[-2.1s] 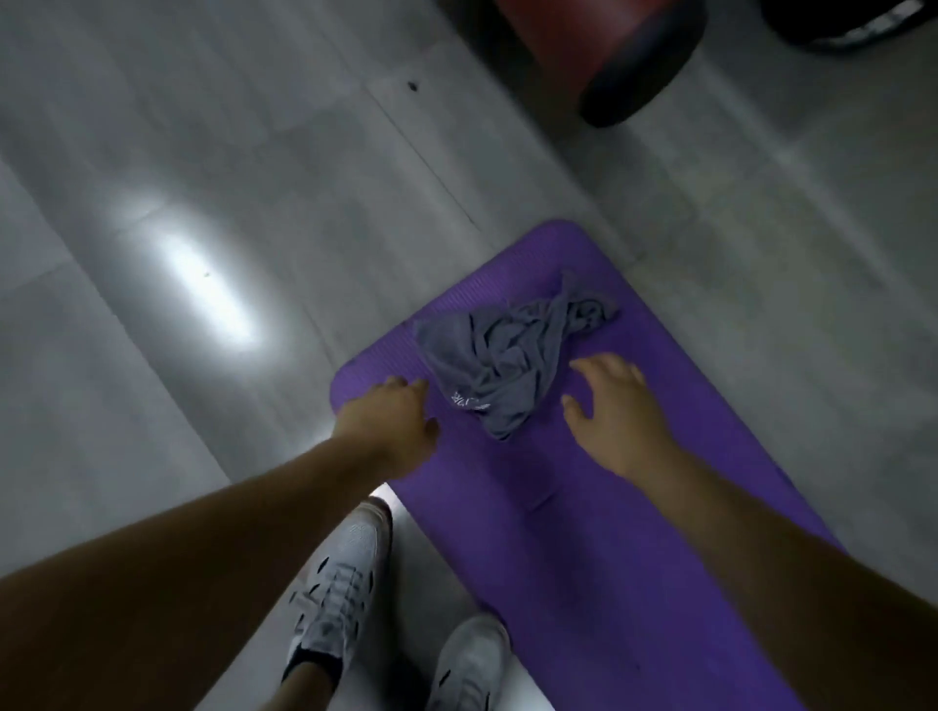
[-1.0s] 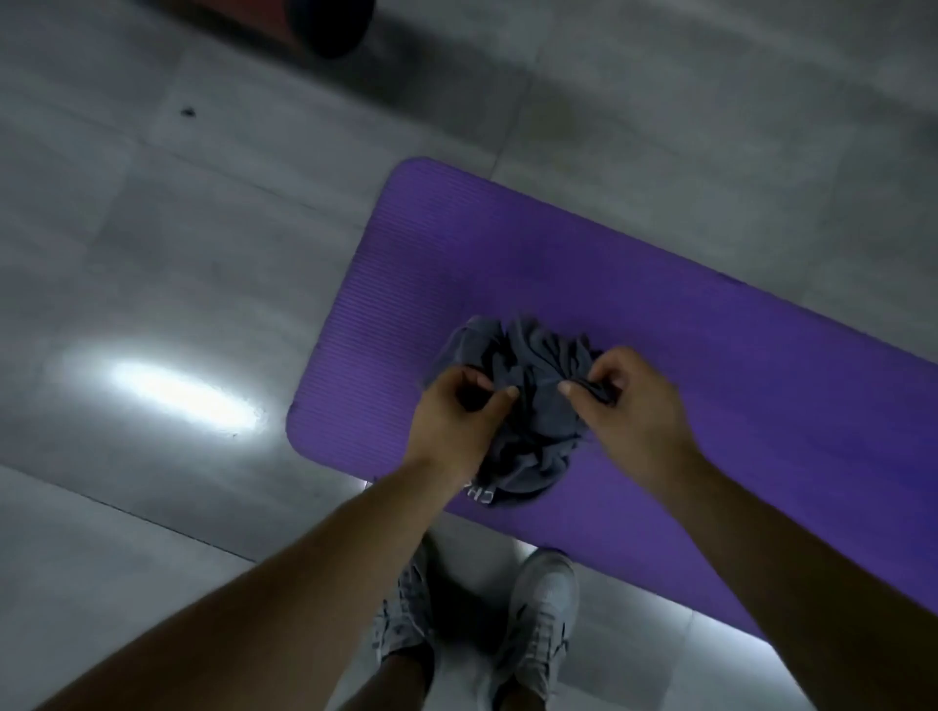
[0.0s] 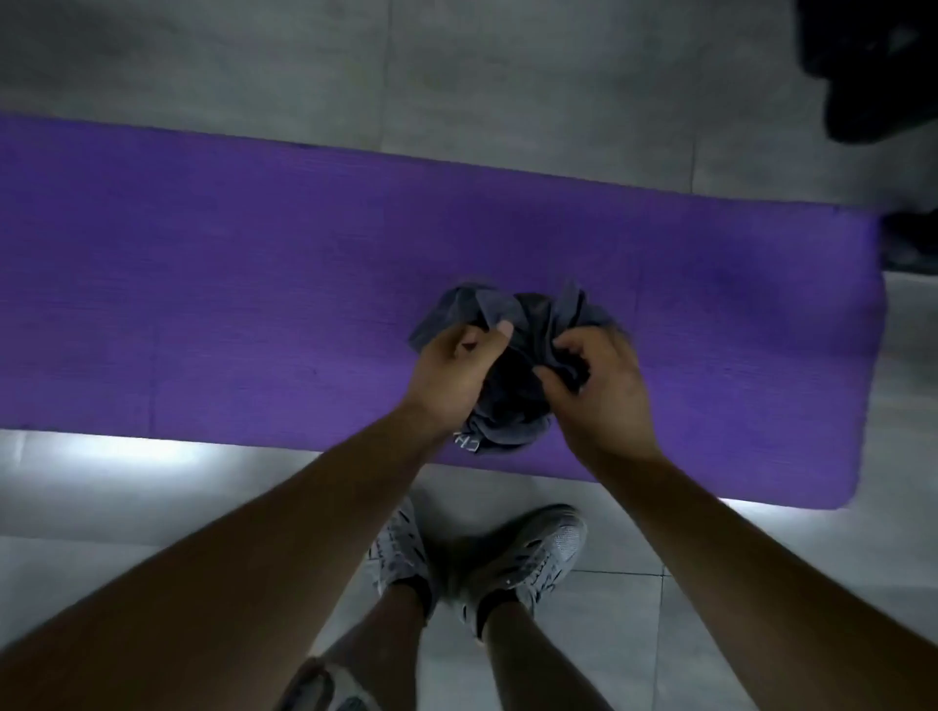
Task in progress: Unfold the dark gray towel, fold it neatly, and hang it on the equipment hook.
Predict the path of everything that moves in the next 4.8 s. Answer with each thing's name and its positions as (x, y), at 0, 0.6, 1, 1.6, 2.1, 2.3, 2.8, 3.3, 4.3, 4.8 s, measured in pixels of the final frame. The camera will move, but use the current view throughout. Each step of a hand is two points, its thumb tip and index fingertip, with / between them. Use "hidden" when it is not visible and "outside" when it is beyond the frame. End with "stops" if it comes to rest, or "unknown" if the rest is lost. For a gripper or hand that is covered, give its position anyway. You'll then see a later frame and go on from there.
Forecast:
dark gray towel: (516, 367) (503, 345) (497, 354) (457, 386) (461, 380) (461, 373) (450, 356) (459, 366) (383, 335) (302, 310)
left hand: (512, 321)/(476, 363) (510, 321)/(502, 324) (431, 306)/(427, 311) (330, 373)/(335, 376) (350, 412)/(358, 400) (337, 405)/(343, 400) (318, 398)/(322, 398) (351, 394)/(347, 403) (236, 403)/(232, 397) (137, 413)/(131, 414)
right hand: (543, 370)/(558, 344) (509, 361)/(507, 355) (485, 311)/(483, 306) (448, 364)/(453, 369) (447, 325)/(456, 327) (470, 344)/(479, 338) (448, 280)/(467, 274) (475, 319)/(474, 311) (385, 235)/(371, 233) (215, 161)/(215, 168)

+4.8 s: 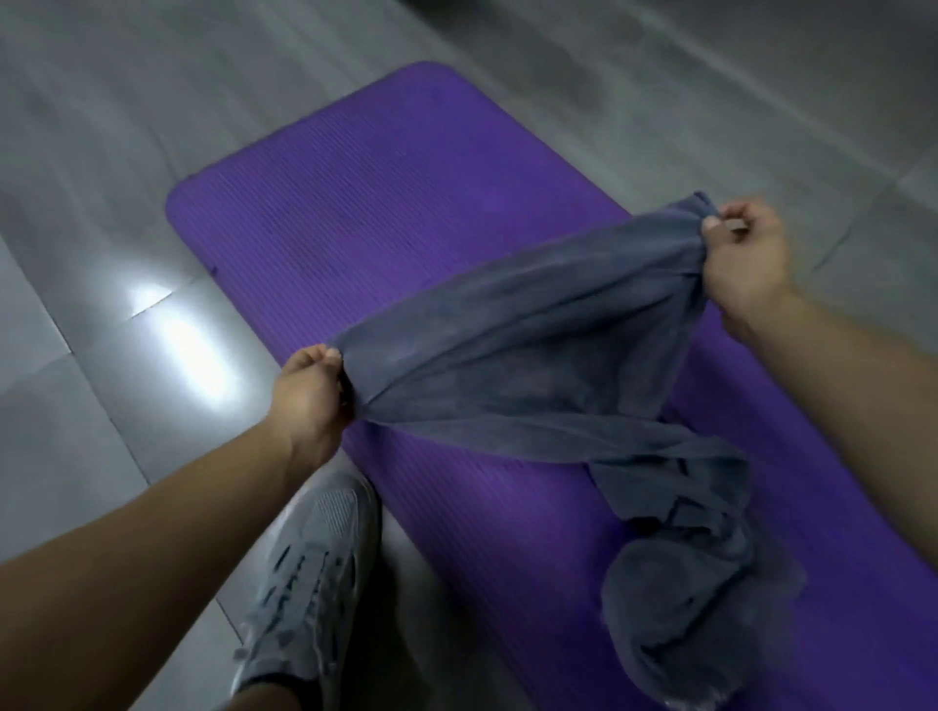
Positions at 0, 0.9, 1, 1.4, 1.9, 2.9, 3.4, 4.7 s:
dark gray towel: (608, 418) (527, 334) (529, 348) (518, 344) (571, 347) (621, 387) (657, 400) (776, 521)
left hand: (340, 362)/(342, 359) (529, 288)/(538, 292) (555, 292)/(565, 281) (574, 282)/(585, 262) (575, 292)/(582, 261) (628, 305)/(623, 303) (732, 383)/(738, 378) (895, 513)/(876, 517)
right hand: (706, 219)/(701, 223) (588, 293)/(592, 299) (595, 320)/(600, 325) (574, 315)/(581, 320) (629, 315)/(626, 321) (690, 372)/(686, 378) (755, 387)/(735, 392) outside

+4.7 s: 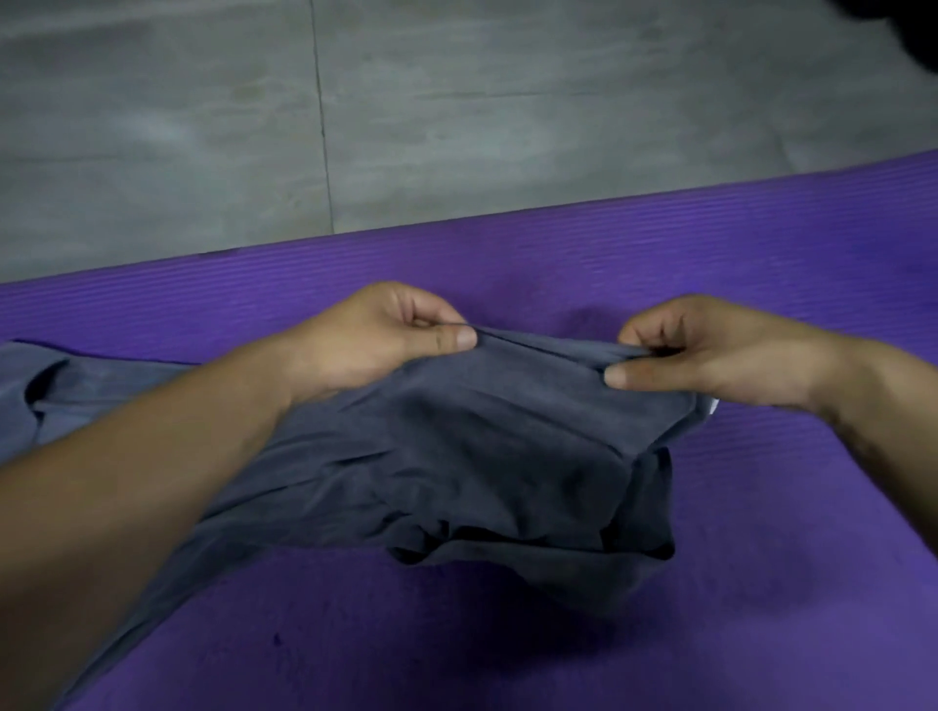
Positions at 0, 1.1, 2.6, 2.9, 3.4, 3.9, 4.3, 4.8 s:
dark gray towel: (410, 462) (501, 436) (410, 398) (422, 407) (437, 425) (447, 463) (447, 463) (445, 478)
left hand: (470, 340)/(475, 350) (589, 269)/(582, 284) (616, 426)/(593, 367) (633, 432)/(603, 371) (667, 484)/(644, 407) (498, 410)/(483, 385) (308, 353)/(305, 338) (307, 346)/(296, 336)
right hand: (607, 377)/(636, 390) (852, 316)/(853, 342) (749, 451)/(765, 470) (835, 454)/(832, 478) (887, 519)/(910, 531) (619, 435)/(612, 433) (483, 300)/(489, 284) (485, 305)/(494, 302)

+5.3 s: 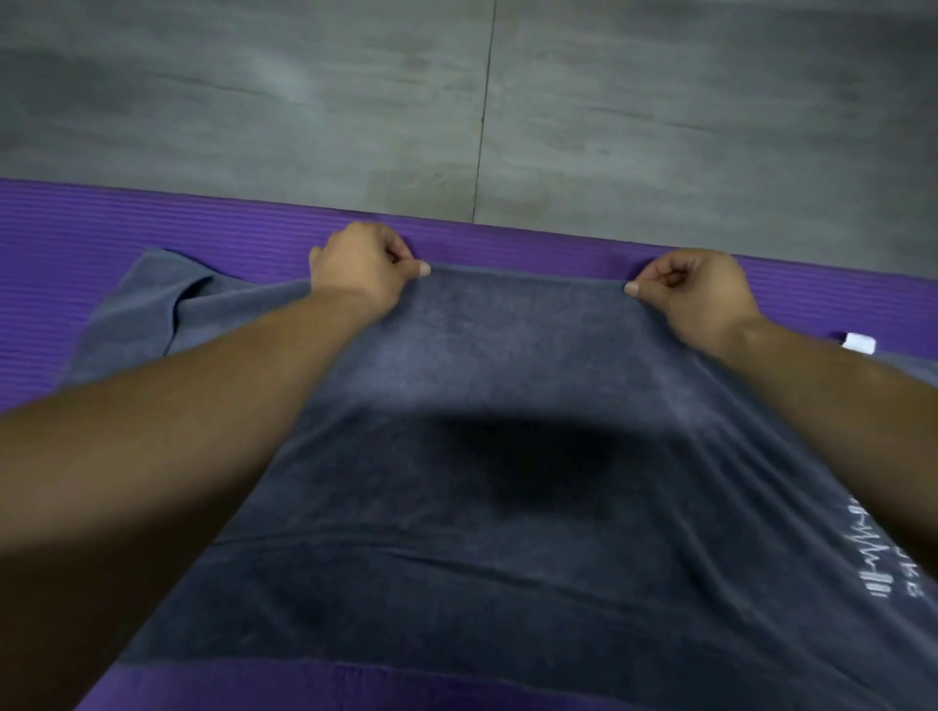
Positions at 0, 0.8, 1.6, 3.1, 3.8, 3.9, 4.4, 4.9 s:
dark gray towel: (506, 476) (427, 468) (338, 452) (408, 483) (550, 467) (557, 470) (558, 486) (601, 533)
left hand: (429, 261)/(406, 270) (182, 266)/(187, 244) (39, 389)/(13, 386) outside outside outside outside (337, 649)/(293, 642)
right hand: (621, 286)/(634, 292) (326, 274)/(345, 263) (230, 249)/(233, 242) (257, 181)/(235, 164) (794, 305)/(772, 284) (823, 313)/(803, 294) (808, 348)/(779, 331) (512, 366)/(499, 355)

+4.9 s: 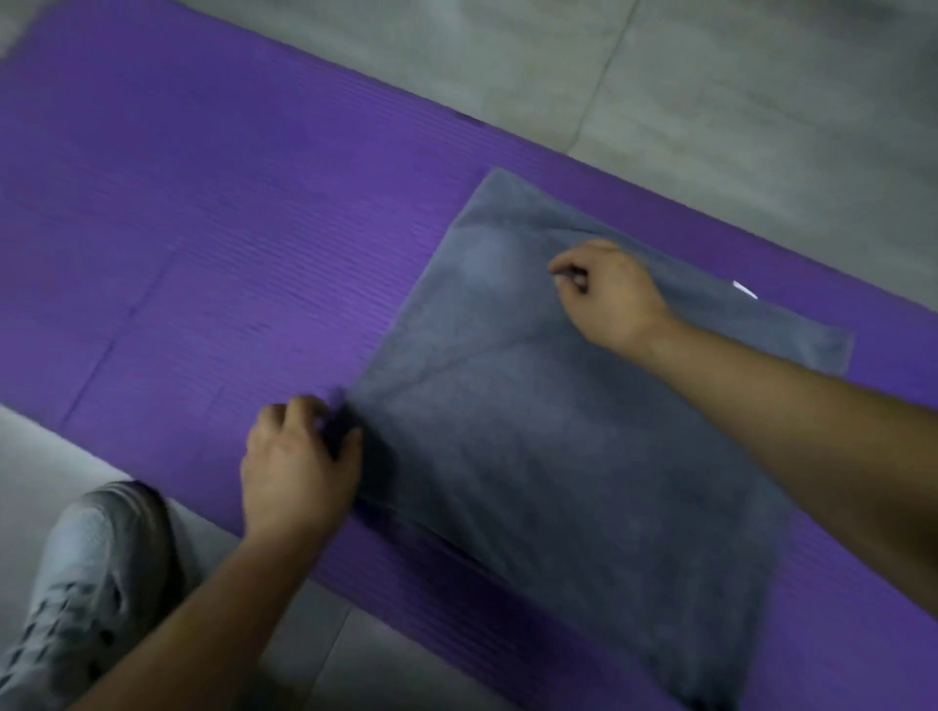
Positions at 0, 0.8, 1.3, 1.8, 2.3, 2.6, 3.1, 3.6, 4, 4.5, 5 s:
dark gray towel: (586, 440) (539, 383) (484, 351) (548, 379) (568, 390) (564, 387) (568, 417) (495, 365) (429, 327) (484, 331) (491, 335)
left hand: (354, 439)/(325, 422) (299, 439)/(290, 451) (288, 411)/(291, 411) (581, 569)/(571, 526) (615, 631)/(597, 609) (602, 587)/(578, 568) (434, 482)/(415, 496) (341, 439)/(335, 459) (288, 388)/(284, 397) (470, 490)/(460, 485) (472, 461)/(440, 396)
right hand: (562, 279)/(554, 270) (477, 138)/(480, 132) (427, 46)/(457, 62) (712, 201)/(727, 194) (746, 269)/(754, 266) (728, 273)/(728, 264) (559, 245)/(538, 229) (501, 184)/(504, 174) (426, 114)/(446, 124) (545, 217)/(561, 207) (463, 301)/(462, 256)

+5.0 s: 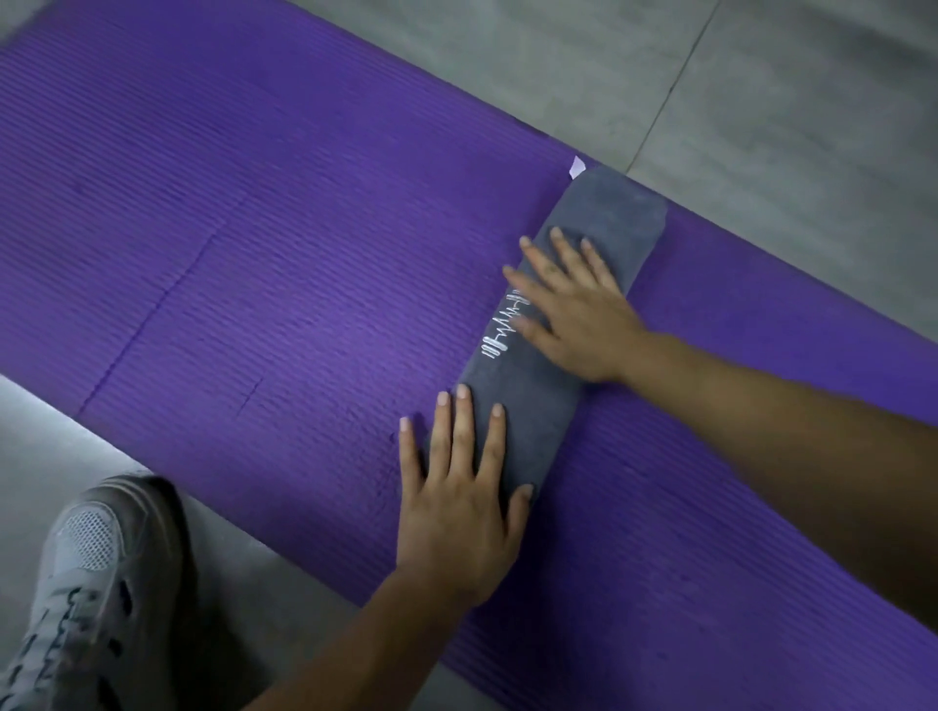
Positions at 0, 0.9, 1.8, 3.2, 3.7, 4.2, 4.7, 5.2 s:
dark gray towel: (539, 352) (539, 351) (560, 346) (624, 393) (633, 396) (640, 390) hidden hidden
left hand: (517, 482)/(486, 412) (521, 327)/(488, 299) (579, 290)/(562, 279) (614, 396)/(567, 365) (657, 387)/(633, 302) (631, 339)/(590, 300) unknown
right hand: (517, 315)/(513, 267) (582, 350)/(590, 319) (622, 340)/(622, 304) (681, 337)/(686, 330) (684, 343)/(707, 317) (718, 354)/(750, 330) unknown

